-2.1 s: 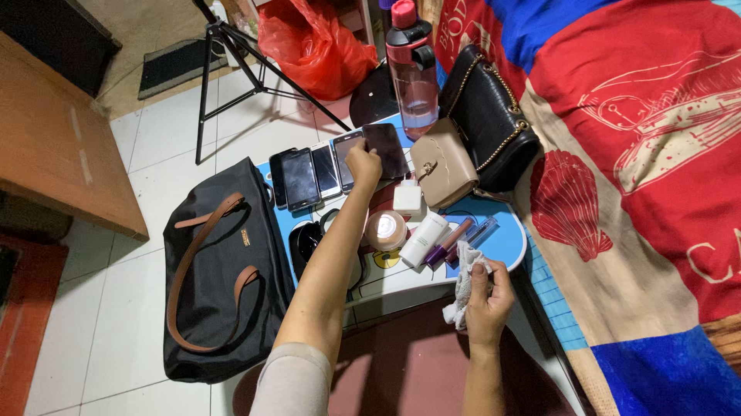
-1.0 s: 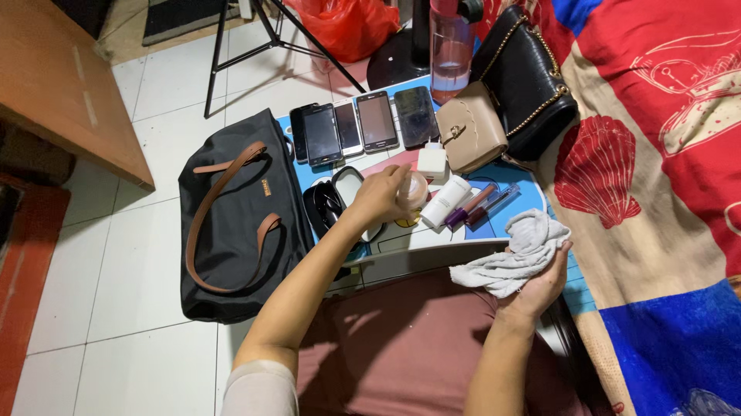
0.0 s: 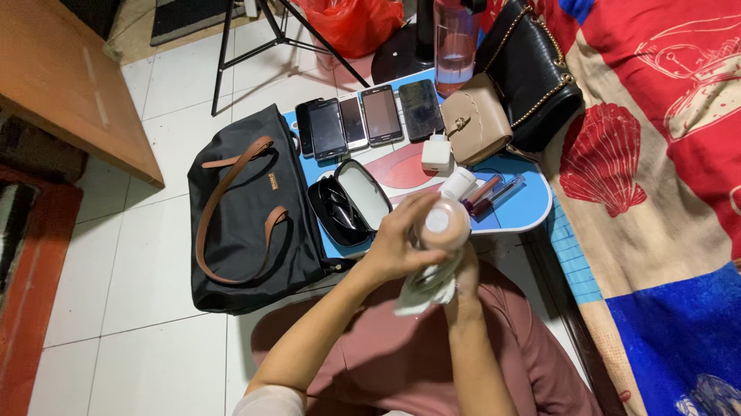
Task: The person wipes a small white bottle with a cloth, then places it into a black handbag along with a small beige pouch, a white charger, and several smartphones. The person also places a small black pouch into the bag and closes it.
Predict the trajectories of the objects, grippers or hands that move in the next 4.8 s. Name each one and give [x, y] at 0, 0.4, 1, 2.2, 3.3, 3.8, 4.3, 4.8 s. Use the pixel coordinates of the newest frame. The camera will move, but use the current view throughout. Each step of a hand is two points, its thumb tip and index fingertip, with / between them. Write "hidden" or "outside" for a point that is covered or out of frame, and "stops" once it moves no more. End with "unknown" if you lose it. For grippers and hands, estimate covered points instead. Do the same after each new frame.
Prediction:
light grey cloth: [428, 283] [462, 251] [465, 233] [481, 241] [496, 245] [510, 240] [455, 262] [437, 222]
round beige cosmetic jar: [442, 223] [417, 223] [410, 196] [399, 160] [405, 162] stops
small white bottle: [457, 185] [457, 185] [457, 185] [457, 185] [457, 185] [459, 186] [457, 233] [412, 240]
left hand: [446, 258]/[437, 193] [422, 252]/[416, 195] [422, 219]/[401, 173] [435, 175]/[442, 142] [434, 172]/[449, 149] [453, 205]/[438, 192] [428, 222]/[428, 213] [404, 224]/[398, 219]
right hand: [462, 230]/[444, 218] [466, 228]/[455, 220] [465, 219]/[473, 217] [515, 219]/[503, 219] [516, 224]/[512, 222] [556, 229]/[544, 215] [499, 228]/[460, 217] [420, 240]/[430, 221]

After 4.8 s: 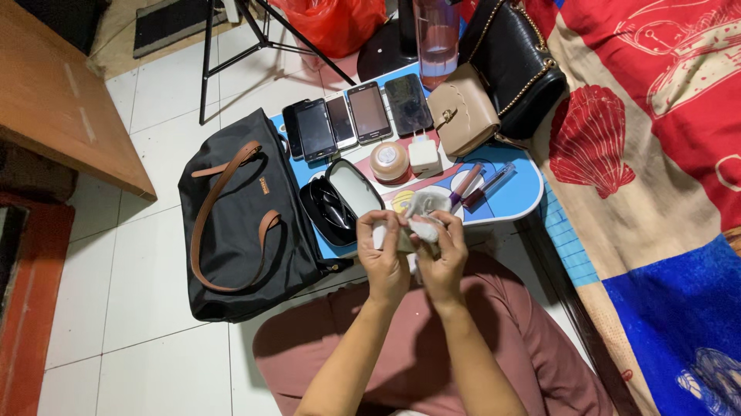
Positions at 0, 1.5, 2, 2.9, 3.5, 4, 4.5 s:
light grey cloth: [426, 217] [438, 243] [498, 232] [522, 231] [506, 232] [481, 250] [485, 256]
small white bottle: [399, 236] [391, 231] [411, 191] [408, 170] [422, 195] [443, 215] [449, 228]
left hand: [393, 220]/[386, 217] [406, 231]/[388, 229] [430, 185]/[420, 171] [421, 184]/[392, 152] [409, 189]/[407, 164] [440, 210]/[426, 171] [442, 220]/[438, 181]
right hand: [410, 235]/[419, 216] [467, 252]/[433, 226] [520, 217]/[505, 210] [557, 222]/[529, 219] [529, 220]/[509, 213] [486, 245]/[471, 228] [484, 250]/[470, 233]

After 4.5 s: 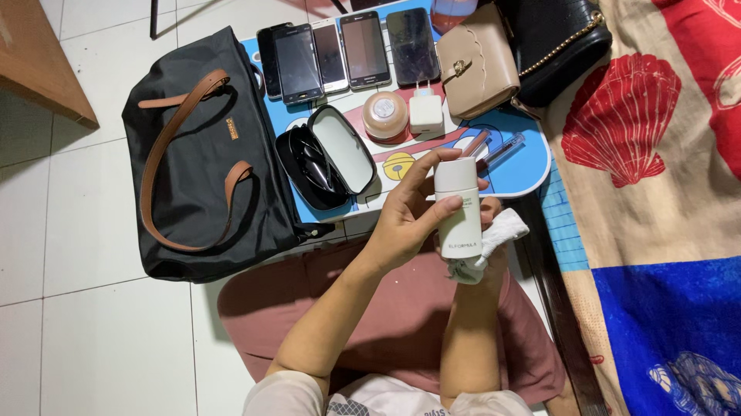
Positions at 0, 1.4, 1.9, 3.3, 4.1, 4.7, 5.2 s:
light grey cloth: [491, 240] [487, 224] [504, 211] [516, 216] [520, 214] [541, 209] [531, 210]
small white bottle: [459, 208] [447, 191] [416, 131] stops
pink lip gloss with purple cap: [474, 146] [474, 146] [474, 146] [478, 234] [442, 142] [448, 152] [448, 152]
clear lip gloss with dark red cap: [500, 154] [500, 154] [500, 154] [500, 154] [500, 154] [497, 150] [429, 217]
left hand: [457, 202]/[458, 153] [423, 175]/[425, 127] [425, 142]/[423, 113] [448, 243]/[457, 247] [429, 166]/[420, 160] [486, 172]/[475, 166] [435, 248]/[450, 234]
right hand: [491, 234]/[476, 212] [479, 224]/[477, 208] [508, 197]/[507, 193] [510, 228]/[520, 180] [542, 201]/[533, 197] [590, 211]/[557, 190] [579, 225]/[543, 188]

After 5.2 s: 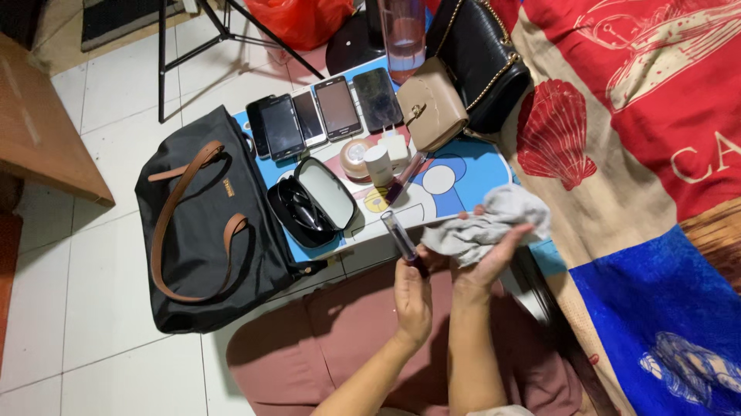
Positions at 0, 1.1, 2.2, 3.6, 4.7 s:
light grey cloth: [492, 225] [420, 237] [446, 228] [491, 223] [530, 222]
clear lip gloss with dark red cap: [403, 242] [409, 232] [423, 248] [423, 225] [429, 190]
left hand: [411, 268]/[423, 254] [403, 257]/[395, 238] [415, 270]/[415, 247] [409, 254]/[407, 236] [392, 280]/[384, 260]
right hand: [533, 231]/[500, 205] [431, 240]/[415, 235] [441, 228]/[455, 209] [497, 208]/[509, 202] [573, 218]/[552, 199]

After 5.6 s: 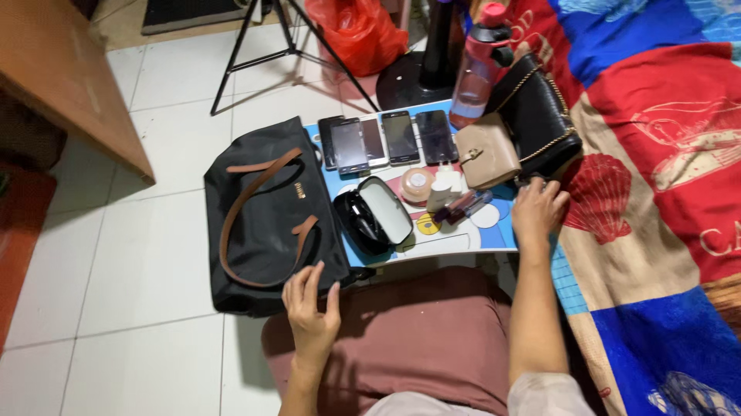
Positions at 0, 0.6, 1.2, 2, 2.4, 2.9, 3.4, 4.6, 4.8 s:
light grey cloth: [538, 226] [528, 212] stops
small white bottle: [440, 194] [440, 194] [440, 194] [440, 194] [440, 194] [440, 194] [440, 194] [374, 217] hidden
black glasses case: [372, 216] [372, 216] [355, 219] [371, 211] [369, 210] hidden hidden hidden hidden
black handbag with brown handles: [274, 217] [274, 217] [274, 217] [273, 220] [267, 222] [267, 233] [263, 226] stops
left hand: [335, 284]/[321, 264] [340, 240]/[315, 218] [348, 259]/[346, 234] [324, 213]/[322, 216] [285, 200]/[281, 209] [320, 228]/[316, 244] [284, 213]/[281, 227] [297, 220]/[292, 235] [296, 219]/[291, 235]
right hand: [522, 187]/[533, 188] [473, 220]/[483, 210] [355, 265]/[367, 220] [379, 228]/[392, 211] [389, 225]/[392, 209] [307, 218]/[308, 230] [288, 223]/[283, 231] [371, 210]/[380, 192] [307, 237]/[308, 215]

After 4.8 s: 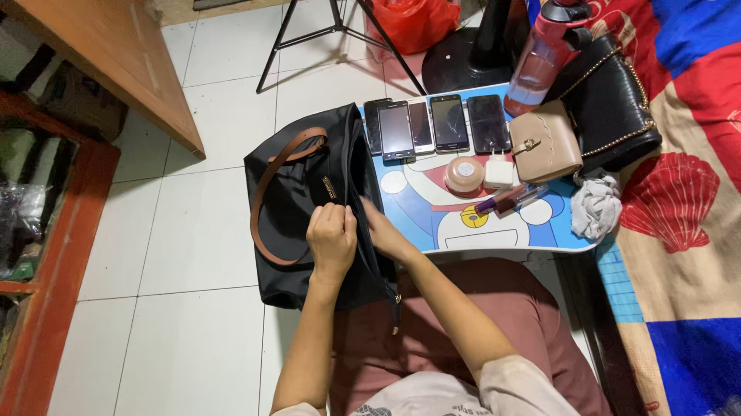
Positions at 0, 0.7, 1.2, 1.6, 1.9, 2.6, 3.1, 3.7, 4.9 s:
white charger: [499, 173] [499, 173] [499, 173] [499, 173] [499, 173] [492, 172] [364, 184] hidden hidden
pink lip gloss with purple cap: [501, 199] [482, 199] [468, 199] hidden hidden hidden hidden hidden hidden
clear lip gloss with dark red cap: [521, 201] [529, 192] [477, 204] hidden hidden hidden hidden hidden hidden
left hand: [349, 205]/[344, 221] [348, 208]/[342, 225] [340, 206]/[334, 224] [339, 208]/[333, 224] [346, 211]/[338, 227] [349, 213]/[343, 231] [338, 207]/[332, 222] [352, 213]/[346, 229] [363, 216]/[354, 230]
right hand: [355, 220]/[356, 197] [493, 203]/[524, 179] [455, 208]/[468, 185] [339, 191]/[342, 162] [370, 189]/[390, 176] [436, 197]/[463, 167] [356, 232]/[350, 194] [410, 154]/[419, 134] [488, 125]/[504, 120]

